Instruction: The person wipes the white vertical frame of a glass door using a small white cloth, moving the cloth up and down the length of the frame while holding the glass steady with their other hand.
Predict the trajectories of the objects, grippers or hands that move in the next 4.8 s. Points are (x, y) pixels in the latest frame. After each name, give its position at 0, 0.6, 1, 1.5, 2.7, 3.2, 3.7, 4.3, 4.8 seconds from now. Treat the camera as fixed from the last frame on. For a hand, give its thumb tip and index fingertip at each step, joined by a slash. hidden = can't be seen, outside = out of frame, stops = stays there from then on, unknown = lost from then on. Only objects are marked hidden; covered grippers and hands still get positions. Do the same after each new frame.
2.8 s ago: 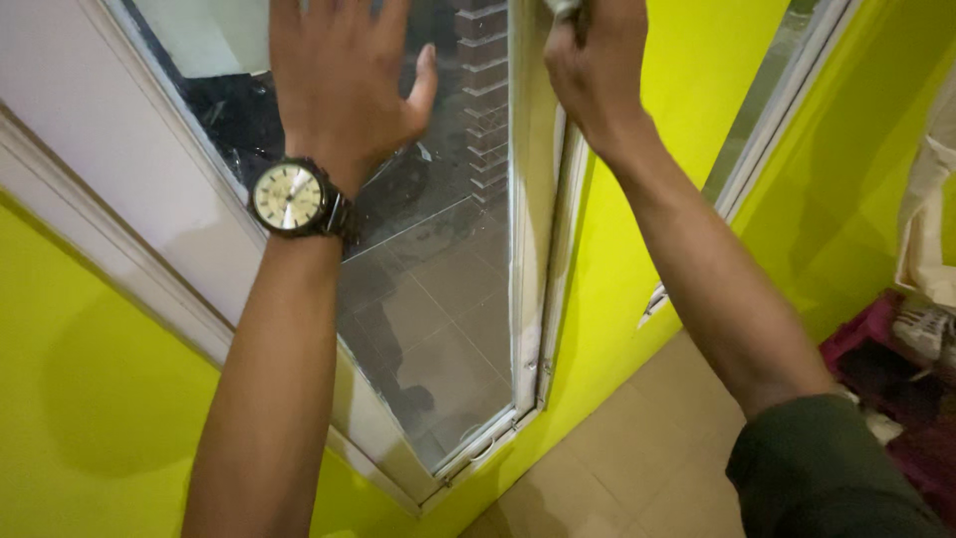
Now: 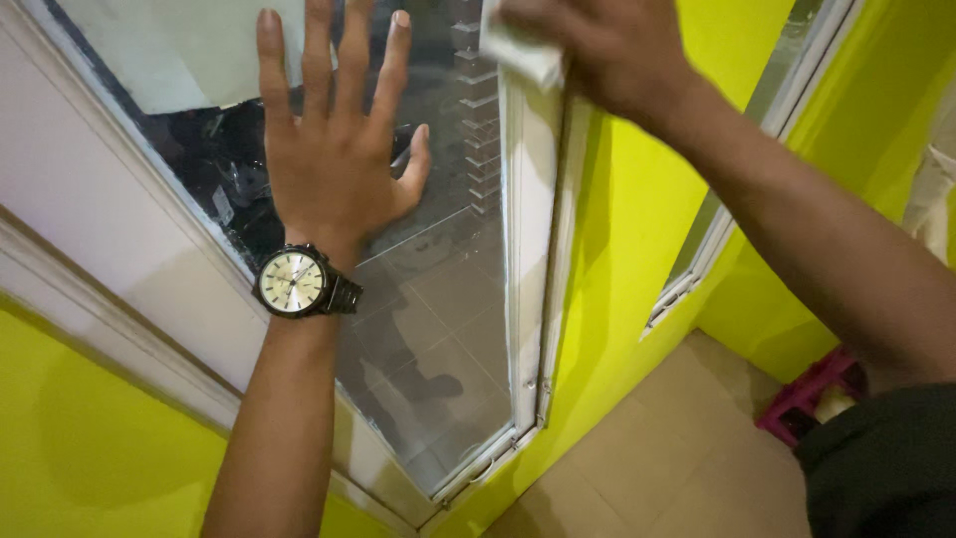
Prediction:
small white folded cloth: (523, 51) (521, 59) (538, 107) (532, 86) hidden (508, 93) (511, 59) (522, 2) (521, 73)
right hand: (551, 62)/(512, 47) (551, 65)/(521, 52) (539, 140)/(511, 133) (549, 112)/(512, 109) unknown

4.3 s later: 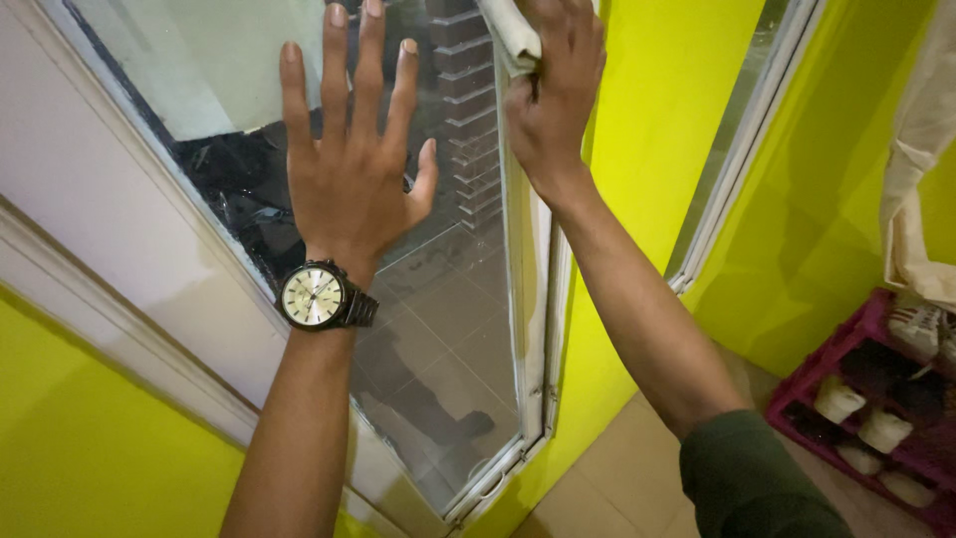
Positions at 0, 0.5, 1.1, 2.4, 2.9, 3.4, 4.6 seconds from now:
small white folded cloth: (511, 30) (513, 93) (518, 71) (531, 147) (519, 164) (515, 136) (509, 84)
right hand: (535, 72)/outside (530, 130)/(514, 68) (545, 126)/(522, 49) (555, 185)/(537, 123) (544, 202)/(527, 140) (540, 184)/(523, 118) (527, 122)/(510, 62)

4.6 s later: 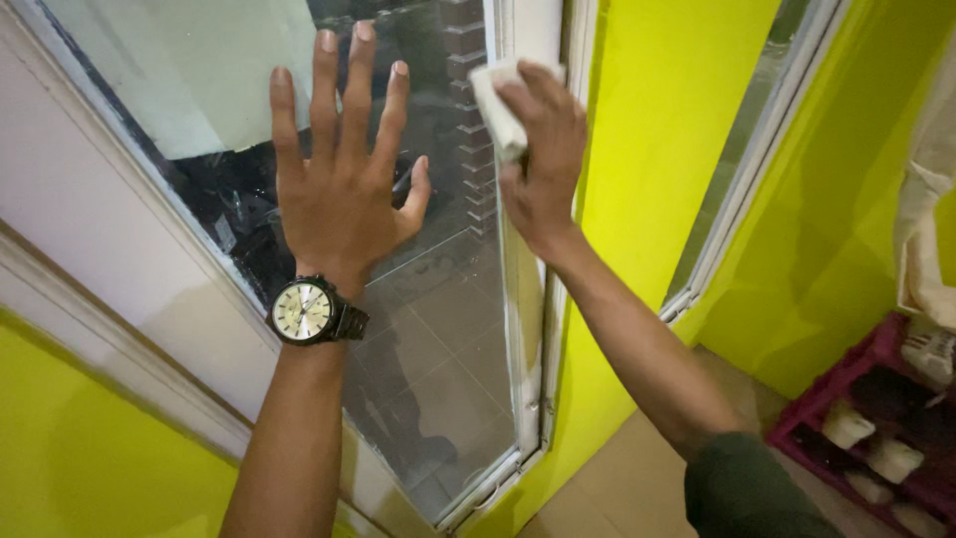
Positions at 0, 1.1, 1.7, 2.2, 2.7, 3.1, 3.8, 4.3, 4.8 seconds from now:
small white folded cloth: (503, 105) (497, 166) (519, 107) (524, 129) (517, 132) (515, 113) (528, 135) (523, 146) (522, 104)
left hand: (405, 167)/(395, 74) (407, 161)/(393, 68) (412, 161)/(402, 63) (414, 157)/(402, 58) (409, 160)/(398, 70) (408, 167)/(395, 80) (408, 169)/(396, 92) (409, 173)/(400, 99) (404, 176)/(401, 103)
right hand: (521, 141)/(504, 84) (528, 188)/(504, 147) (539, 144)/(523, 92) (554, 173)/(532, 119) (524, 160)/(502, 139) (529, 142)/(494, 139) (533, 169)/(501, 155) (531, 182)/(502, 172) (531, 144)/(500, 133)

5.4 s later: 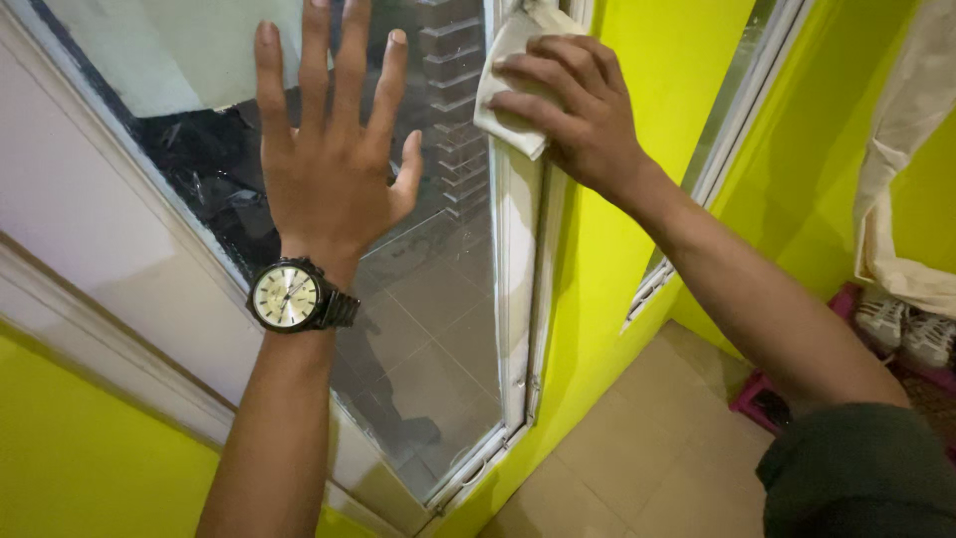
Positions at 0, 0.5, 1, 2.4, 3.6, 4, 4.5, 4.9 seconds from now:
small white folded cloth: (520, 82) (514, 134) (506, 158) (527, 159) (518, 211) (545, 172) (552, 178) (539, 200)
left hand: (389, 145)/(385, 61) (405, 215)/(397, 137) (404, 221)/(403, 159) (406, 219)/(402, 157) (394, 227)/(396, 161) stops
right hand: (506, 128)/(491, 109) (519, 161)/(489, 151) (491, 193)/(484, 163) (532, 193)/(532, 144) (529, 240)/(534, 183) (538, 211)/(555, 156) (543, 216)/(564, 162) (536, 232)/(554, 181)

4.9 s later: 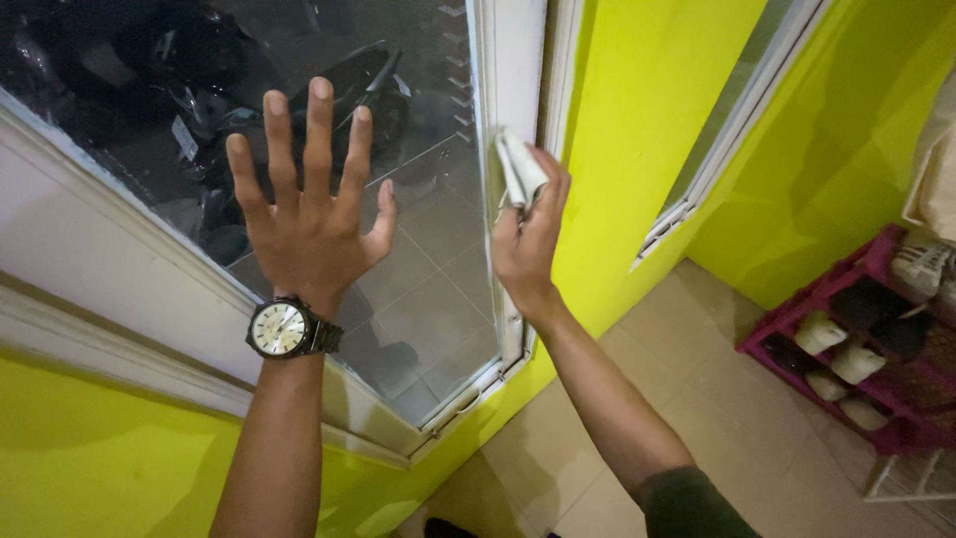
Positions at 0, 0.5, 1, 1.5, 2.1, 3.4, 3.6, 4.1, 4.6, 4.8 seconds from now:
small white folded cloth: (518, 167) (499, 171) (529, 154) (541, 158) (535, 172) (517, 198) (528, 203) (515, 206) (526, 199) (525, 208)
left hand: (361, 198)/(356, 128) (370, 193)/(361, 111) (375, 194)/(363, 111) (371, 196)/(362, 118) (367, 198)/(362, 124) (378, 196)/(365, 112) stops
right hand: (515, 201)/(533, 147) (502, 204)/(519, 151) (518, 193)/(544, 142) (530, 195)/(552, 148) (527, 204)/(550, 161) (510, 228)/(531, 185) (519, 226)/(537, 189) (507, 237)/(528, 196) (514, 225)/(538, 189) (515, 231)/(538, 194)

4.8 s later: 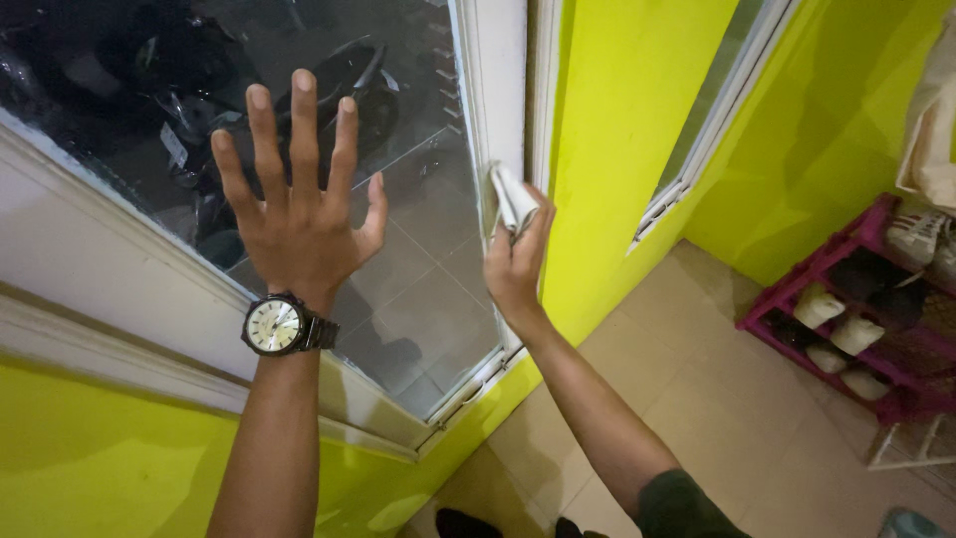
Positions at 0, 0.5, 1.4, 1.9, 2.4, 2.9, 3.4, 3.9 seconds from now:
small white folded cloth: (512, 197) (497, 190) (528, 141) (528, 149) (522, 152) (489, 174) (521, 141) (534, 113)
right hand: (503, 221)/(525, 183) (493, 212)/(515, 172) (517, 172)/(542, 132) (513, 175)/(539, 138) (511, 178)/(536, 142) (482, 196)/(504, 156) (511, 171)/(536, 131) (518, 147)/(552, 107)

